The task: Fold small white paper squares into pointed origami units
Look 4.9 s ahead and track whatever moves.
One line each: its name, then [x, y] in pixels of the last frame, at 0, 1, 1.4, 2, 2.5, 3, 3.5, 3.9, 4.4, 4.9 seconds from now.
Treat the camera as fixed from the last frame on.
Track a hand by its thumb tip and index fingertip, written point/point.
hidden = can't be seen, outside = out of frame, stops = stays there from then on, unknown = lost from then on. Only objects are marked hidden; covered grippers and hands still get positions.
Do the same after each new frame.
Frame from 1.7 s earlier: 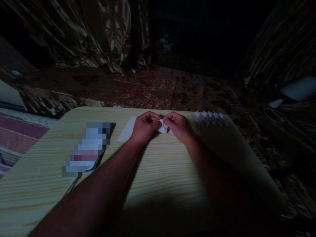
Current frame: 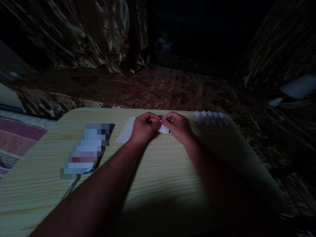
small folded white origami paper: [164, 128] [163, 125] [162, 125] [162, 123] [162, 122] [162, 123] [164, 123] [164, 125] [164, 123] [162, 122]
left hand: [162, 122]/[160, 120] [160, 120]/[157, 117] [159, 121]/[157, 118] [158, 121]/[155, 118] [157, 119]/[153, 118] [157, 120]/[155, 118] [162, 120]/[160, 121] [163, 121]/[161, 123] [161, 120]/[159, 122] [160, 120]/[159, 122]

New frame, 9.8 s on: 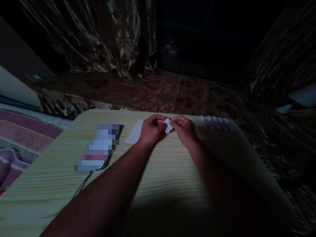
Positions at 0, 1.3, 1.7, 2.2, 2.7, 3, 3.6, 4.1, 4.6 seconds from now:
small folded white origami paper: [168, 126] [163, 120] [163, 120] [164, 126] [163, 129] [166, 132] [168, 132] [168, 134] [168, 135]
left hand: [168, 124]/[166, 120] [166, 124]/[162, 116] [165, 122]/[163, 116] [164, 123]/[164, 119] [166, 123]/[164, 121] [169, 126]/[166, 123] [169, 128]/[166, 123] [169, 131]/[167, 122] [169, 132]/[166, 122]

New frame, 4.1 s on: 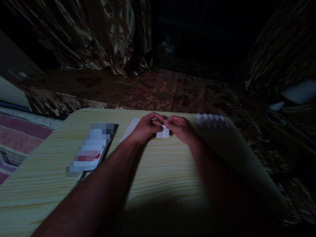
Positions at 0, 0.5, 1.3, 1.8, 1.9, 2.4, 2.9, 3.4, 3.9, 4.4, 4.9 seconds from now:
small folded white origami paper: [164, 132] [164, 133] [164, 133] [165, 134] [165, 134] [165, 133] [166, 133] [165, 134] [166, 133] [166, 133] [162, 123]

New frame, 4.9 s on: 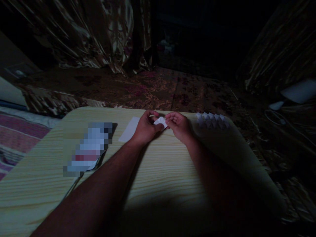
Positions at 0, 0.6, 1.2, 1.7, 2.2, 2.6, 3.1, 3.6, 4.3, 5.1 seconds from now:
small folded white origami paper: [161, 122] [161, 116] [163, 116] [163, 116] stops
left hand: [165, 127]/[158, 116] [165, 123]/[161, 120] [168, 125]/[164, 124] [165, 123]/[161, 126] stops

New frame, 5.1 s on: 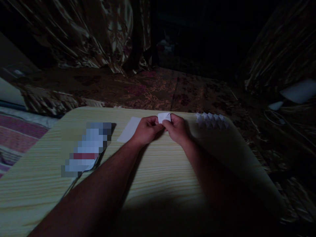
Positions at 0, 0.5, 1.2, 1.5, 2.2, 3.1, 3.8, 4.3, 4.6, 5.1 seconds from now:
small folded white origami paper: [164, 118] [165, 118] [166, 118] [166, 118] [164, 121] [157, 115] stops
left hand: [165, 126]/[162, 128] [165, 126]/[162, 128] [162, 123]/[160, 125] [163, 122]/[160, 124] [161, 121]/[159, 123] [161, 120]/[156, 121] [162, 121]/[159, 123] [162, 122]/[160, 126] stops

